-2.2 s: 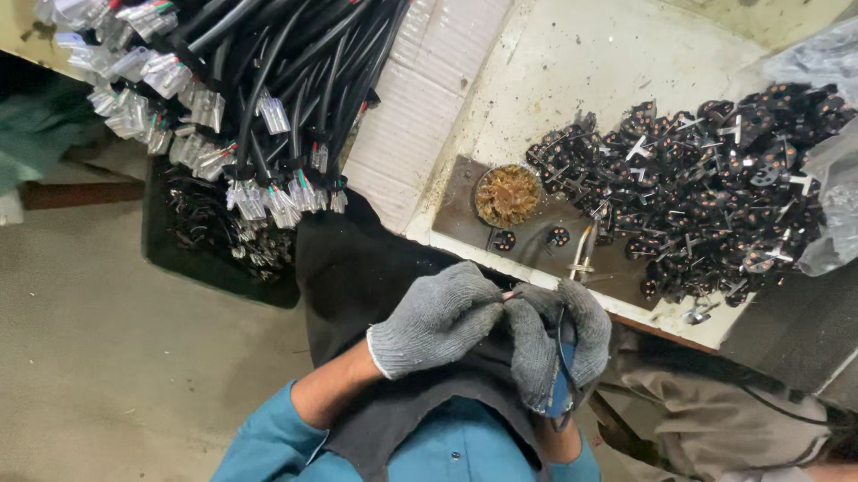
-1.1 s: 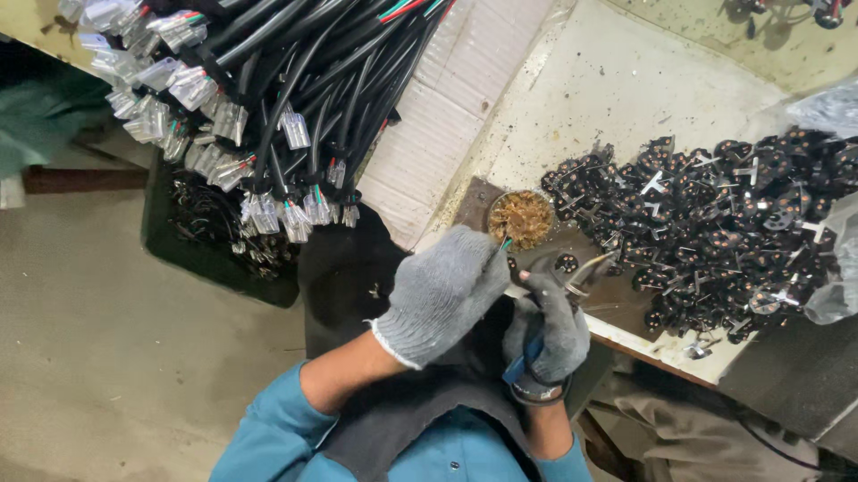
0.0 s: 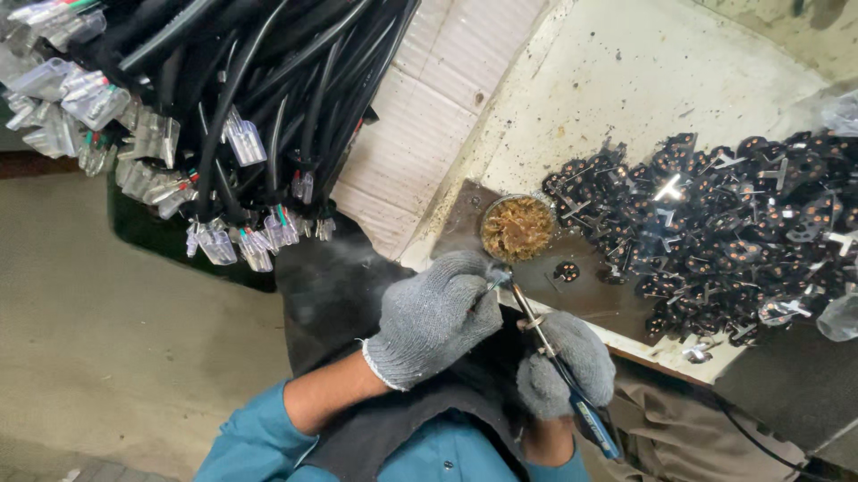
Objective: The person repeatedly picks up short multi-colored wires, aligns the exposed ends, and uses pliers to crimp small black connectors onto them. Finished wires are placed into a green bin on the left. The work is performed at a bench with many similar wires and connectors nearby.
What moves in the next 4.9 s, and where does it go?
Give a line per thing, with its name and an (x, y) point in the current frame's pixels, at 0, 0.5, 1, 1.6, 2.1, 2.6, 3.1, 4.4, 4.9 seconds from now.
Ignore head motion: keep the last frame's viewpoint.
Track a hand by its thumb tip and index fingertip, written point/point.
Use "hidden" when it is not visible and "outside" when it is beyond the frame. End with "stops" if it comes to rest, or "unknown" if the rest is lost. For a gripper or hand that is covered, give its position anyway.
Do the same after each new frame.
blue-handled soldering iron: (562, 367) (587, 328) (603, 299) (601, 270) (581, 260) (565, 266) (596, 229) (628, 180) outside
black cable with colored wires: (487, 281) (507, 240) (525, 209) (518, 178) (493, 167) (466, 167) (502, 123) (538, 61) (542, 53)
small round black connector: (499, 273) (499, 273) (499, 273) (499, 273) (499, 273) (499, 273) (499, 273) (499, 273) (531, 137)
left hand: (496, 297)/(486, 283) (518, 255)/(502, 235) (536, 217)/(523, 198) (529, 190)/(515, 169) (506, 173)/(491, 162) (485, 182)/(461, 169) (527, 137)/(500, 120) (554, 70)/(536, 58) (556, 59)/(543, 38)
right hand: (538, 350)/(544, 325) (564, 296)/(578, 281) (577, 275)/(586, 250) (583, 246)/(583, 219) (568, 237)/(570, 216) (535, 232)/(541, 217) (564, 204)/(572, 187) (608, 160)/(601, 138) (751, 143)/(748, 124)

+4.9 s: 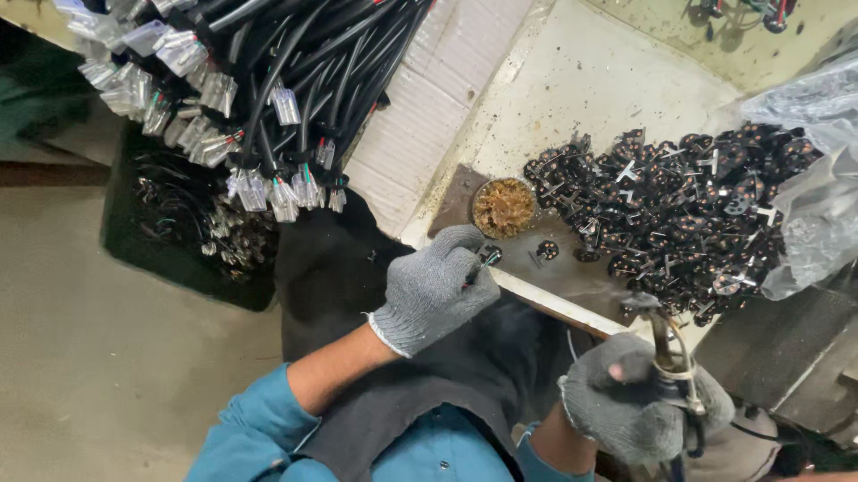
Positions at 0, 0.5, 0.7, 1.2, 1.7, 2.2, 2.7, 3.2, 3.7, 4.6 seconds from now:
blue-handled soldering iron: (677, 395) (574, 315) (553, 305) (532, 303) (575, 375) (531, 369) (522, 355) (505, 360) (512, 334) (466, 330)
black cable with colored wires: (475, 268) (479, 267) (453, 265) (450, 269) (464, 285) (449, 326) (462, 347) (441, 340) (404, 270) (425, 298)
small round black connector: (491, 254) (495, 261) (470, 259) (466, 264) (477, 286) (470, 304) (472, 318) (460, 317) hidden hidden
left hand: (485, 270)/(474, 261) (488, 271)/(475, 265) (463, 265)/(454, 261) (459, 271)/(446, 267) (471, 288)/(459, 286) (445, 345)/(455, 328) (455, 360)/(454, 347) (435, 358)/(430, 343) (406, 276)/(397, 277) (418, 310)/(413, 299)
right hand: (614, 330)/(614, 313) (566, 283)/(586, 265) (525, 270)/(538, 260) (541, 275)/(551, 259) (537, 329)/(542, 324) (494, 346)/(529, 352) (468, 359)/(524, 328) (470, 337)/(521, 321) (479, 310)/(507, 308) (436, 302)/(475, 292)

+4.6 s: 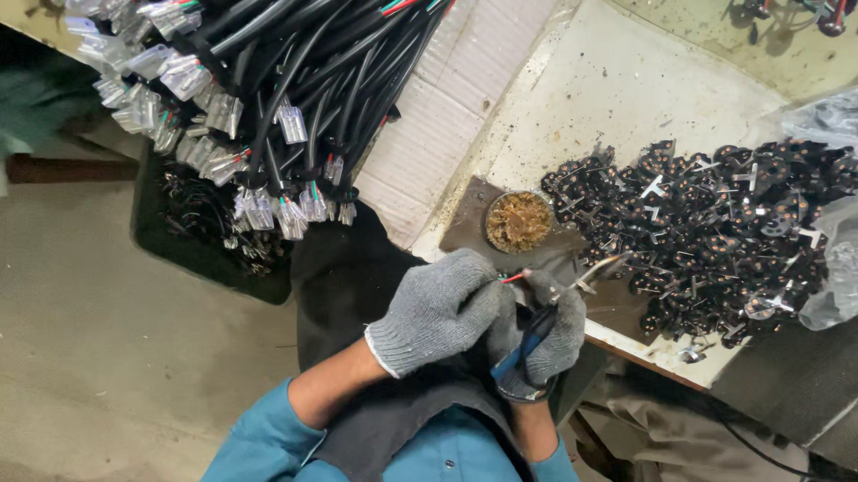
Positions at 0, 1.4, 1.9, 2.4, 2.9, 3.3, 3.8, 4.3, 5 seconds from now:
blue-handled soldering iron: (547, 319) (560, 350) (555, 365) (542, 361) (573, 351) (569, 346) (579, 337) (559, 342) (558, 342)
black cable with colored wires: (504, 283) (480, 283) (484, 285) (490, 276) (494, 274) (496, 271) (500, 266) (501, 262) (492, 263)
small round black connector: hidden (487, 279) (493, 281) (496, 271) (498, 267) (501, 264) stops
left hand: (497, 296)/(491, 283) (488, 293)/(468, 293) (497, 297)/(476, 294) (500, 286)/(481, 284) (508, 288)/(485, 285) (506, 281)/(484, 280) (511, 286)/(492, 278) (506, 268)/(488, 271) (505, 278)/(484, 275)
right hand: (512, 288)/(558, 278) (536, 323)/(554, 299) (536, 341)/(541, 327) (523, 335)/(528, 324) (549, 332)/(545, 312) (550, 328)/(549, 305) (551, 316)/(554, 303) (533, 314)/(538, 298) (531, 315)/(533, 299)

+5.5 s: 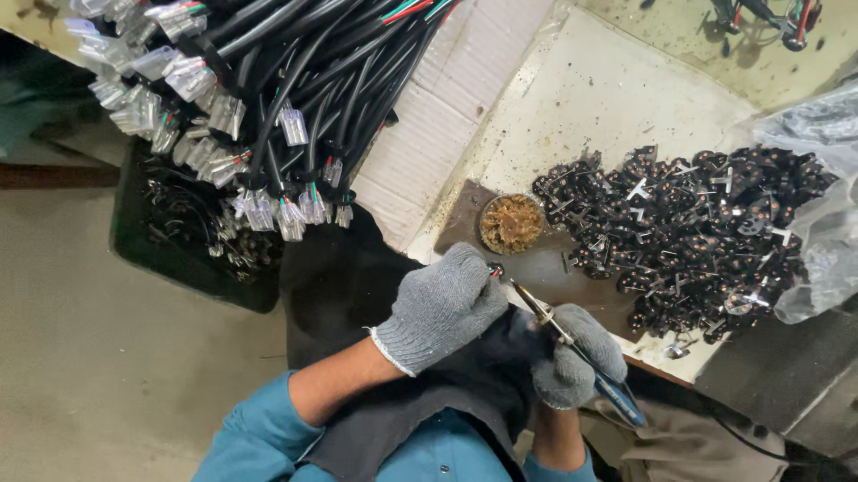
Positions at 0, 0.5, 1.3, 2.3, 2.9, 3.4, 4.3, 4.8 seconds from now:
blue-handled soldering iron: (578, 352) (587, 363) (563, 349) (566, 346) (562, 350) (574, 355) (531, 335) (563, 354)
black cable with colored wires: (489, 274) (489, 275) (488, 277) (482, 279) (478, 279) (476, 282) (438, 273) (437, 278)
small round black connector: (495, 269) (493, 271) (491, 271) (487, 274) (483, 274) (480, 277) (448, 260) (450, 266)
small round black connector: hidden hidden hidden hidden hidden hidden (495, 279) (475, 291)
left hand: (499, 286)/(480, 283) (500, 288)/(479, 289) (497, 290)/(477, 285) (489, 289)/(471, 284) (485, 290)/(466, 288) (483, 289)/(468, 284) (452, 274)/(434, 269) (450, 278)/(430, 280)
right hand: (559, 346)/(556, 317) (579, 357)/(572, 332) (541, 328)/(534, 315) (544, 323)/(547, 314) (539, 324)/(545, 315) (563, 339)/(601, 311) (496, 293)/(525, 286) (555, 306)/(567, 305)

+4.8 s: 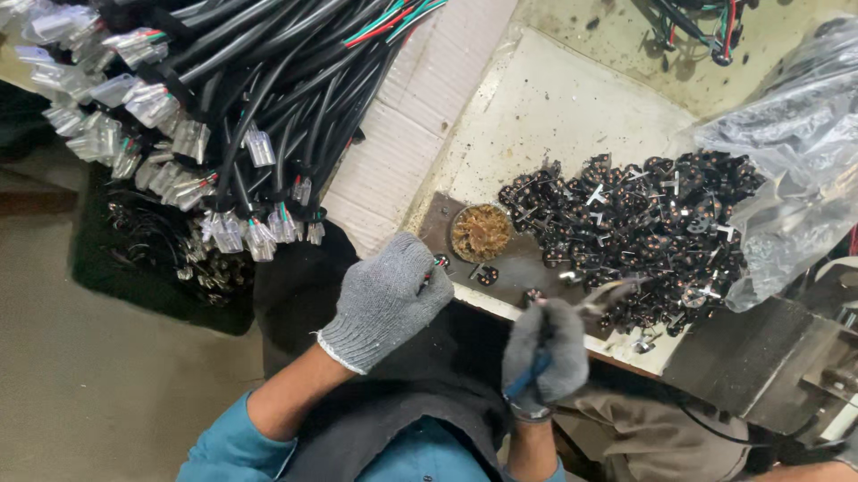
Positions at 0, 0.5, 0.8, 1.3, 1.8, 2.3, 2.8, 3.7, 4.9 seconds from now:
blue-handled soldering iron: (556, 341) (546, 322) (527, 314) (514, 333) (497, 321) (517, 328) (516, 337) (633, 398) (497, 351)
black cable with colored wires: (429, 273) (428, 280) (428, 278) (404, 281) hidden hidden hidden hidden hidden
black cable with colored wires: hidden hidden hidden hidden hidden hidden hidden (425, 360) (416, 345)
small round black connector: (534, 296) (541, 274) (527, 279) (502, 288) hidden hidden hidden (497, 278) (497, 278)
left hand: (442, 273)/(423, 276) (440, 283)/(423, 288) (438, 279)/(422, 283) (418, 289)/(397, 261) outside (355, 104)/(307, 81) (279, 94)/(269, 84) (405, 365)/(411, 358) (423, 353)/(407, 357)
right hand: (544, 295)/(557, 292) (520, 288)/(560, 279) (519, 296)/(530, 281) (501, 296)/(511, 282) (481, 312)/(490, 281) (498, 304)/(522, 286) (503, 306)/(517, 294) (532, 334)/(539, 307) (446, 351)/(487, 324)

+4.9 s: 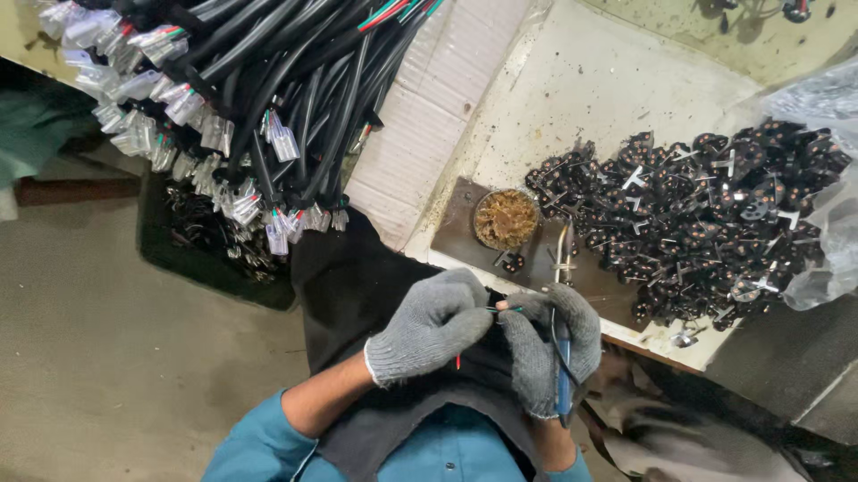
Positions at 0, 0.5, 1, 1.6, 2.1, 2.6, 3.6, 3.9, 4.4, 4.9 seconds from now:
blue-handled soldering iron: (562, 321) (561, 328) (566, 332) (572, 334) (577, 349) (559, 352) (569, 339) (579, 339) (568, 339) (560, 341)
black cable with colored wires: (480, 313) (495, 308) (462, 269) (478, 272) (476, 283) stops
left hand: (488, 321)/(472, 324) (492, 327)/(489, 313) (472, 269)/(463, 263) (488, 274)/(481, 265) (497, 288)/(486, 275) (498, 289)/(485, 274) (503, 284)/(488, 270) (502, 279)/(487, 269) (501, 287)/(494, 261) (506, 288)/(484, 272)
right hand: (508, 320)/(552, 294) (512, 313)/(565, 289) (537, 295)/(576, 298) (570, 304)/(550, 287) (565, 334)/(567, 312) (545, 329)/(544, 318) (549, 326)/(554, 305) (559, 327)/(558, 303) (546, 329)/(551, 305) (535, 319)/(538, 303)

